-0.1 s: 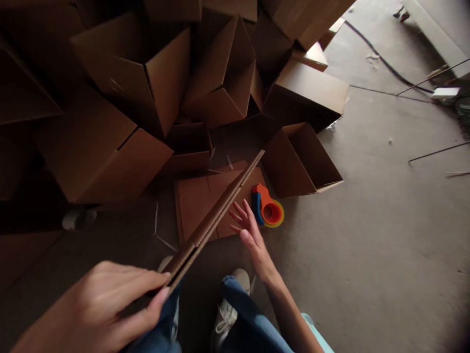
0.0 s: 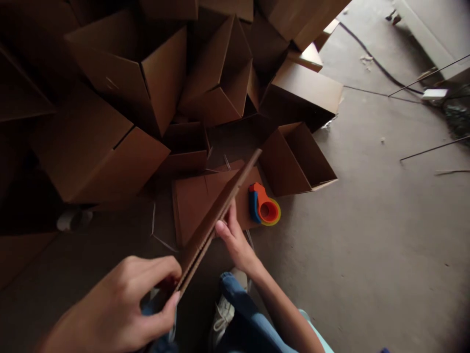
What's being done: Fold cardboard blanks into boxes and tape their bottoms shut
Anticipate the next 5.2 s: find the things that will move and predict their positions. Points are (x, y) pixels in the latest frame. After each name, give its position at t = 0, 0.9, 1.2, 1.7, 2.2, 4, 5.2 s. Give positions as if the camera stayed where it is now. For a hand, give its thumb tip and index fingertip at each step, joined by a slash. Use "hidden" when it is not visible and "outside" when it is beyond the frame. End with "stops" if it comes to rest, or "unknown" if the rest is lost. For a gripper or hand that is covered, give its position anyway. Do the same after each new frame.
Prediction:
cardboard box blank: (217, 222) (207, 247) (206, 247) (225, 251) (226, 251) (213, 246) (206, 223)
left hand: (167, 285)/(167, 284) (181, 243)/(172, 245) (181, 240)/(187, 234) (225, 244)/(215, 235) (218, 234)/(210, 241) (163, 291)/(137, 310) unknown
right hand: (219, 222)/(232, 190) (193, 263)/(204, 235) (200, 245)/(214, 220) (217, 248)/(229, 214) (229, 247)/(245, 210) (241, 242)/(271, 204) (271, 212)/(269, 190)

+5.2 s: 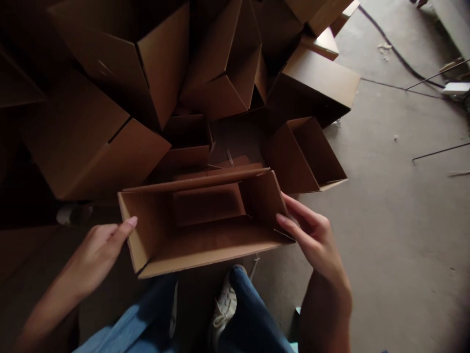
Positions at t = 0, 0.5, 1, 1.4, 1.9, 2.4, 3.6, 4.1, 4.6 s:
right hand: (278, 214)/(276, 189) (283, 216)/(273, 204) (276, 215)/(268, 205) (270, 214)/(265, 204) (247, 215)/(261, 186) (242, 213)/(245, 198) (276, 199)/(261, 186) (215, 264)/(226, 243) (212, 257)/(231, 254)

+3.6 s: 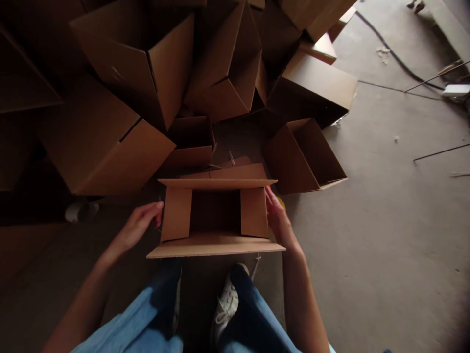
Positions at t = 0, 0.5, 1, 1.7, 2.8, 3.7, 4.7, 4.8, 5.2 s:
left hand: (164, 202)/(157, 222) (203, 278)/(200, 244) (205, 254)/(195, 247) (208, 247)/(193, 247) (181, 214)/(167, 196) (184, 213)/(174, 201) stops
right hand: (276, 196)/(263, 184) (219, 255)/(229, 237) (215, 250)/(234, 249) (215, 242)/(237, 246) (224, 211)/(225, 196) (210, 235)/(211, 192) (212, 225)/(215, 209) (212, 223)/(215, 209) (225, 220)/(215, 209)

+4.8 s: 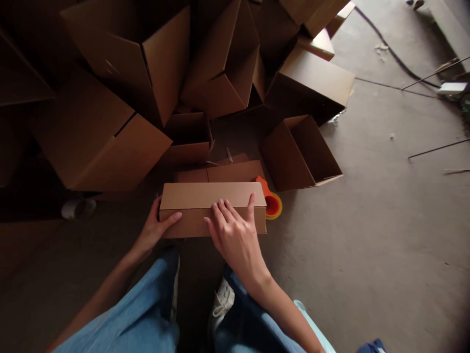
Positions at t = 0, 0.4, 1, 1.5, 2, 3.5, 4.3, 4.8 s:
cardboard box blank: (213, 209) (213, 209) (212, 209) (212, 209) (210, 211) (203, 215) stops
orange and blue tape dispenser: (270, 201) (270, 201) (270, 201) (270, 201) hidden (150, 245) (161, 233) (148, 252)
left hand: (182, 210)/(169, 196) (179, 208)/(169, 196) (178, 204)/(170, 196) (181, 205)/(170, 196) (180, 203)/(167, 195) (144, 204)/(152, 193) (154, 218)/(164, 212) (162, 221)/(159, 218)
right hand: (208, 218)/(211, 204) (221, 215)/(211, 204) (241, 206)/(238, 193) (250, 198)/(264, 178) unknown

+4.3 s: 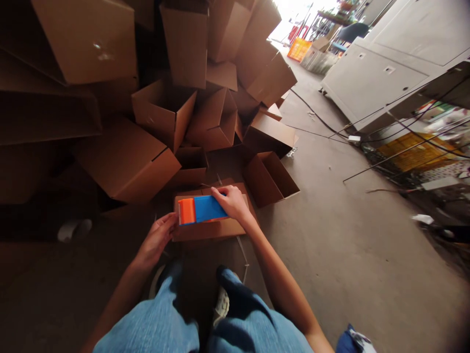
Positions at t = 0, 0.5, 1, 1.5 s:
orange and blue tape dispenser: (203, 209) (204, 210) (224, 204) (239, 203)
left hand: (181, 215)/(181, 216) (188, 216)/(180, 219) (167, 212)/(160, 220) (108, 219)/(96, 220)
right hand: (211, 188)/(211, 199) (213, 189)/(216, 205) (229, 190)/(241, 208) (243, 189)/(255, 206)

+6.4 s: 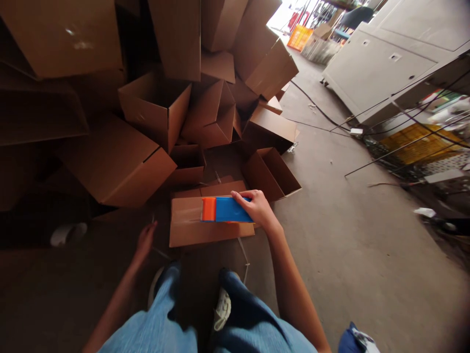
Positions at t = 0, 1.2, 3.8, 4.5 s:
cardboard box blank: (211, 220) (211, 220) (216, 215) (219, 214)
orange and blue tape dispenser: (225, 209) (225, 210) hidden (314, 206)
left hand: (158, 219)/(161, 224) (166, 215)/(175, 217) (185, 191)/(184, 194) (185, 191)/(183, 195)

